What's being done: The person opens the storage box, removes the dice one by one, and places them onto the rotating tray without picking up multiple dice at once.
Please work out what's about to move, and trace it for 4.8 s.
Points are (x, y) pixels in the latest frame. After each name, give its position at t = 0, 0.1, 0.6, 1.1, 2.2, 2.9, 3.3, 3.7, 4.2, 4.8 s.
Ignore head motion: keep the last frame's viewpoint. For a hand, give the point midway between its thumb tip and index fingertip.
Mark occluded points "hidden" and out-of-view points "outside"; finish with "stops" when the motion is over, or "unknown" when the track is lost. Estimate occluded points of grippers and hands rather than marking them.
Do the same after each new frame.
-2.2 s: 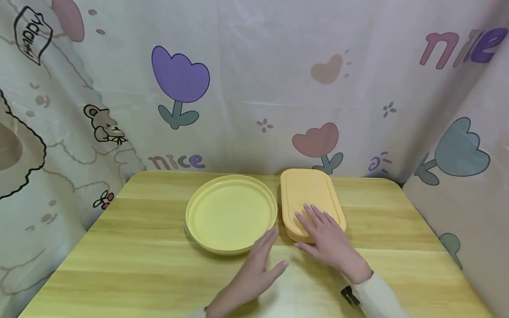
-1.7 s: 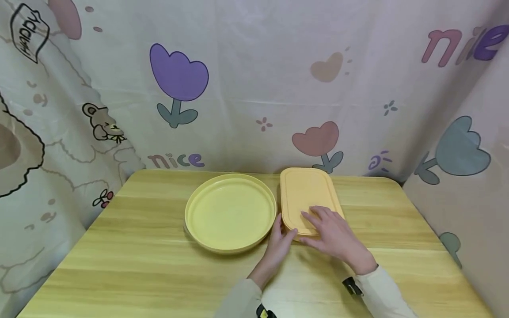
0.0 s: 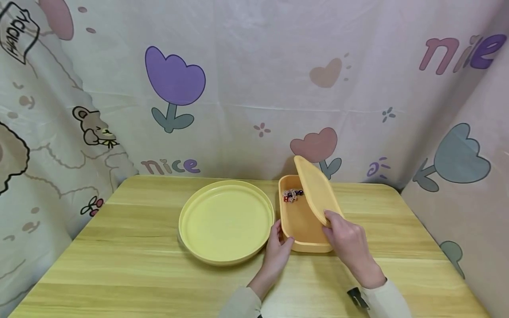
orange storage box lid: (318, 191) (319, 190) (337, 183) (361, 191) (368, 215) (363, 219) stops
left hand: (282, 229) (282, 229) (281, 230) (282, 230) (282, 230) (284, 241) (285, 277) (223, 254) (218, 266) (217, 269)
right hand: (323, 219) (328, 218) (353, 213) (380, 214) (396, 236) (394, 233) (372, 228) (355, 227) (349, 227) (328, 185)

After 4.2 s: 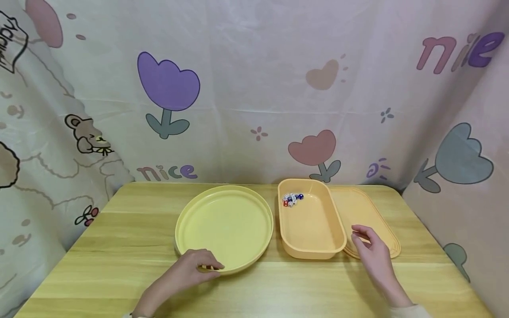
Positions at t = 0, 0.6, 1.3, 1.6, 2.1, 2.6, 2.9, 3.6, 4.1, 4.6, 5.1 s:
dark blue die: (301, 197) (301, 197) (301, 197) (301, 197) (300, 197) (301, 197) (299, 191) (291, 190) (263, 216) (244, 237) (245, 236)
right hand: (350, 231) (327, 189) (300, 183) (298, 191) (297, 198) (298, 200) (296, 192) (286, 193) (256, 219) (238, 240) (239, 240)

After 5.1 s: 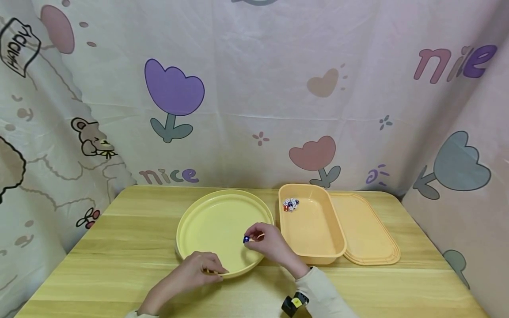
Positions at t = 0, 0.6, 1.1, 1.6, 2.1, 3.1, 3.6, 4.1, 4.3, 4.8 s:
dark blue die: (247, 239) (241, 250) stops
dark blue die: (297, 202) (297, 202) (297, 202) (297, 202) (297, 202) (298, 203) (298, 202) (298, 197) (298, 192) (296, 188)
right hand: (240, 243) (240, 238) (246, 221) (278, 181) (292, 187) (293, 204) (294, 207) (295, 199) (294, 194) (292, 191)

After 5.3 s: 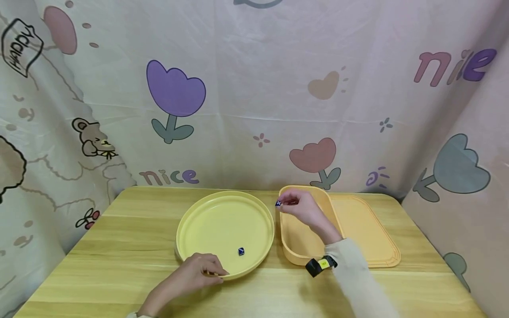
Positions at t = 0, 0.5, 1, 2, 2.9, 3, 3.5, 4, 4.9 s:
dark blue die: (278, 203) (260, 228) (250, 238) (250, 252) stops
right hand: (274, 207) (254, 232) (243, 242) (245, 237) (261, 203) (267, 195) (286, 188) (293, 199) (291, 213)

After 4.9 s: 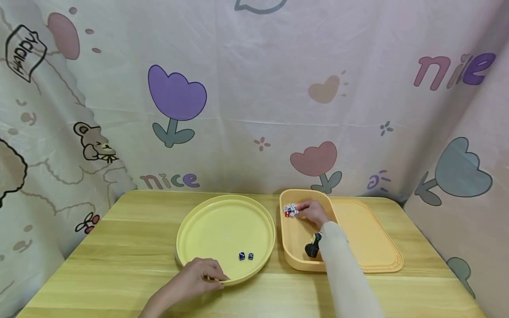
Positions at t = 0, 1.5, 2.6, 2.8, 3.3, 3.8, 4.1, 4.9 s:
white die: (296, 211) (292, 194) (265, 230) (261, 233) (261, 235) (263, 247) stops
right hand: (292, 216) (287, 198) (258, 234) (255, 237) (255, 239) (255, 235) (256, 235) (280, 198)

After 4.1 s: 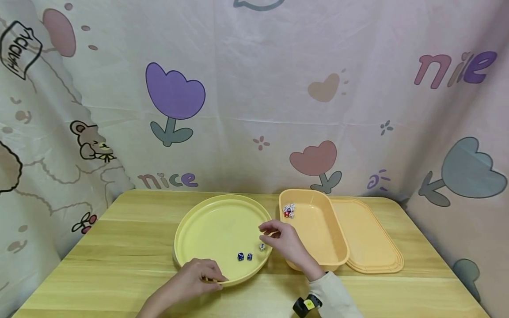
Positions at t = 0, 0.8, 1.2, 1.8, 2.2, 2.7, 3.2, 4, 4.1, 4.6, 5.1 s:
white die: (291, 215) (291, 215) (291, 215) (291, 215) (291, 215) (292, 215) (292, 215) (296, 200) (295, 197) (288, 199) (273, 220)
right hand: (255, 235) (280, 197) (286, 194) (291, 204) (289, 215) (289, 218) (288, 219) (292, 202) (291, 199) (284, 203) (268, 224)

